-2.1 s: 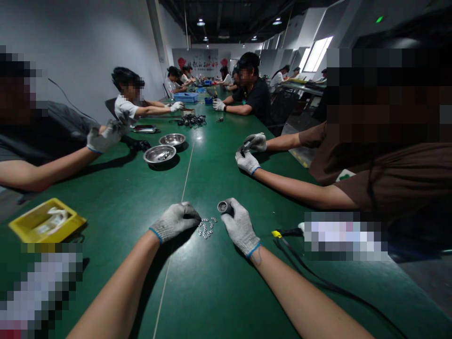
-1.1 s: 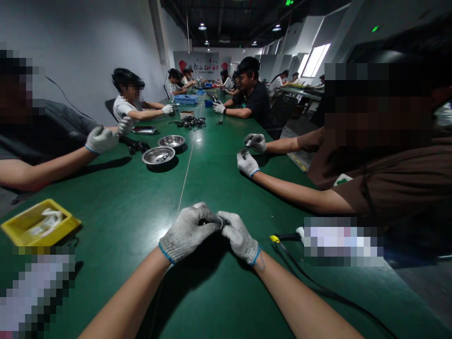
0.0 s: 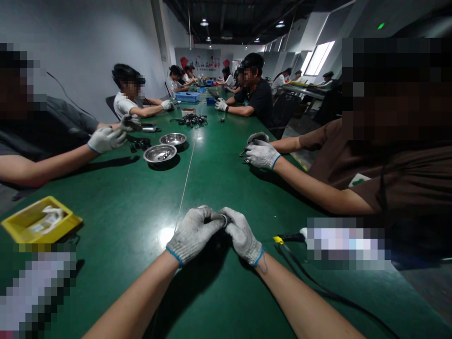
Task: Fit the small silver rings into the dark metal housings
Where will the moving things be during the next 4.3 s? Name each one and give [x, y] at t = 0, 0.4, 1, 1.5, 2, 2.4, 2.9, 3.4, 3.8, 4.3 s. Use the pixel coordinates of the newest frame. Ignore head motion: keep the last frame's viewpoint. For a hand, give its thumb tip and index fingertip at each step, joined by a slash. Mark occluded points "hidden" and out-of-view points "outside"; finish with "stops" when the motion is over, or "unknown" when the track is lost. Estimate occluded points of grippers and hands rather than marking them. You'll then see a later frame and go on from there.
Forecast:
dark cylindrical metal housing: [225, 221] [224, 219] [228, 218] [228, 217] [226, 217] [225, 218] [225, 218] [223, 220] [221, 222] [230, 212]
left hand: [223, 219]/[219, 231] [222, 220]/[218, 223] [228, 216]/[222, 218] [221, 228]/[231, 220] [213, 222]/[222, 215] [217, 227]/[228, 223] [214, 222]/[224, 218] [216, 224]/[225, 223] [217, 224]/[218, 231] [213, 215]/[216, 214]
right hand: [224, 228]/[218, 224] [222, 228]/[216, 222] [227, 225]/[222, 221] [228, 226]/[224, 221] [227, 227]/[223, 221] [225, 226]/[221, 221] [224, 225]/[221, 221] [223, 228]/[219, 224] [222, 230]/[220, 226] [216, 215]/[221, 219]

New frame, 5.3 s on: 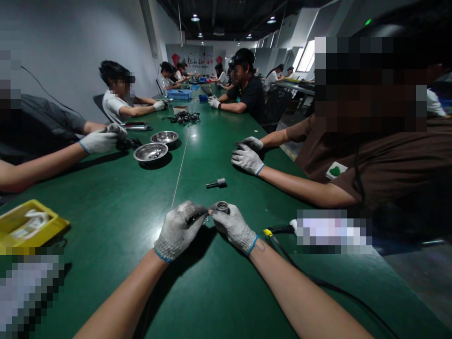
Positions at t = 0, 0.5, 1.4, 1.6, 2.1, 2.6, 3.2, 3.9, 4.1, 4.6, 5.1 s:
dark cylindrical metal housing: [222, 208] [216, 216] [216, 221] [217, 220] [216, 211] [220, 209] [219, 209] [215, 217] [215, 216] [215, 216] [217, 213]
left hand: [204, 214]/[207, 212] [208, 215]/[212, 215] [209, 221]/[217, 223] [209, 220]/[216, 220] [189, 219]/[195, 220] [192, 224]/[193, 226] [187, 220]/[191, 222] [210, 216]/[213, 218] [208, 215]/[211, 217] [207, 213]/[210, 214] [209, 219]/[213, 215]
right hand: [207, 212]/[212, 215] [205, 224]/[211, 223] [201, 225]/[204, 225] [202, 225]/[206, 225] [207, 217]/[205, 212] [210, 215]/[210, 212] [210, 216]/[208, 212] [209, 227]/[206, 222] [209, 225]/[203, 217] [208, 221]/[201, 215] [209, 217]/[204, 213]

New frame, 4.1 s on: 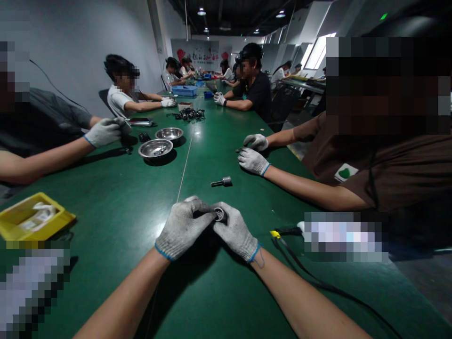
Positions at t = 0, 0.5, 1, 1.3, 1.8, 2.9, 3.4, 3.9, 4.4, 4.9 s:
left hand: [213, 213]/[217, 215] [212, 211]/[215, 213] [214, 217]/[217, 214] [221, 218]/[224, 206] [222, 213]/[223, 201] [196, 220]/[200, 221] [196, 219]/[199, 222] [205, 212]/[207, 212] [214, 211]/[219, 209] [216, 218]/[218, 216]
right hand: [214, 224]/[208, 215] [213, 220]/[205, 213] [213, 216]/[209, 211] [218, 214]/[215, 211] [216, 213]/[213, 207] [211, 215]/[210, 209] [206, 214]/[214, 212] [210, 219]/[211, 214] stops

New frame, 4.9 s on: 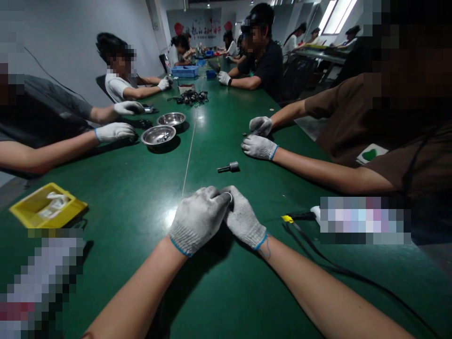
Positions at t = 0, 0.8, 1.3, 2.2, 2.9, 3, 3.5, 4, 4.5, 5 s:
dark cylindrical metal housing: [230, 200] [236, 207] [233, 203] [230, 208] stops
left hand: [224, 203]/[226, 201] [232, 218]/[237, 202] [224, 213]/[225, 198] [222, 216]/[229, 205] [223, 216]/[229, 206] [223, 215]/[230, 205] [223, 216]/[230, 205] [227, 217]/[231, 207] stops
right hand: [221, 205]/[219, 199] [221, 212]/[226, 210] [219, 209]/[226, 210] [216, 215]/[223, 214] stops

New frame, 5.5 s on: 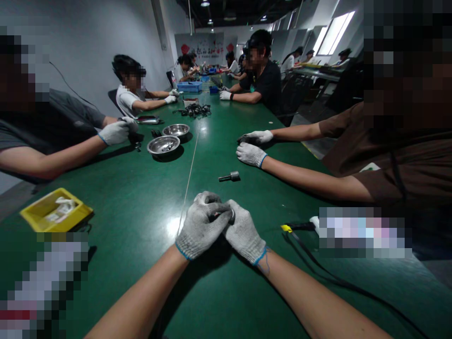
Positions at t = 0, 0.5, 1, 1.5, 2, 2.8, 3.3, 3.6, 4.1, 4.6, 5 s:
dark cylindrical metal housing: [231, 215] [228, 214] [231, 210] [230, 209] [229, 208] [226, 213] [222, 220] [223, 221] stops
left hand: [226, 210]/[229, 212] [220, 203]/[224, 208] [212, 213]/[215, 211] [210, 213]/[215, 213] [209, 213]/[214, 211] [204, 209]/[208, 209] [216, 219]/[219, 220] [216, 222]/[221, 222] [216, 223]/[222, 225] [218, 220]/[211, 216] [220, 220]/[214, 216]
right hand: [218, 217]/[219, 217] [218, 216]/[220, 217] [213, 215]/[214, 217] [212, 212]/[215, 218] [211, 213]/[215, 217] [212, 219]/[215, 218] [211, 227]/[218, 228] [213, 228]/[217, 229] [212, 228]/[216, 229] stops

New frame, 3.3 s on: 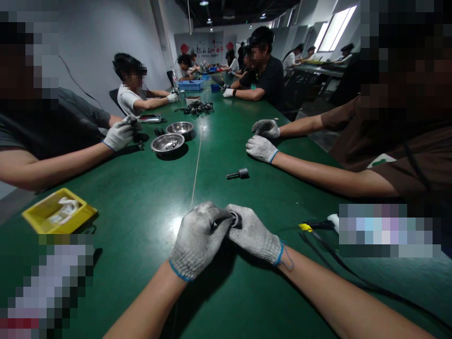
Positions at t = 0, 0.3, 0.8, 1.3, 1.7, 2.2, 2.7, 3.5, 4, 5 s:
left hand: [228, 219]/[230, 220] [227, 222]/[233, 221] [228, 223]/[235, 225] [230, 219]/[222, 216] [232, 220]/[225, 216] [233, 220]/[225, 217] [233, 218]/[225, 216] [235, 215]/[227, 211] [235, 233]/[242, 221] [236, 225]/[236, 210]
right hand: [222, 228]/[229, 228] [223, 229]/[229, 229] [223, 228]/[228, 229] [225, 231]/[226, 227] [224, 231]/[225, 227] [223, 229]/[225, 227] [224, 229]/[226, 226] [225, 227]/[228, 221] [228, 227]/[229, 223] [229, 233]/[231, 189]

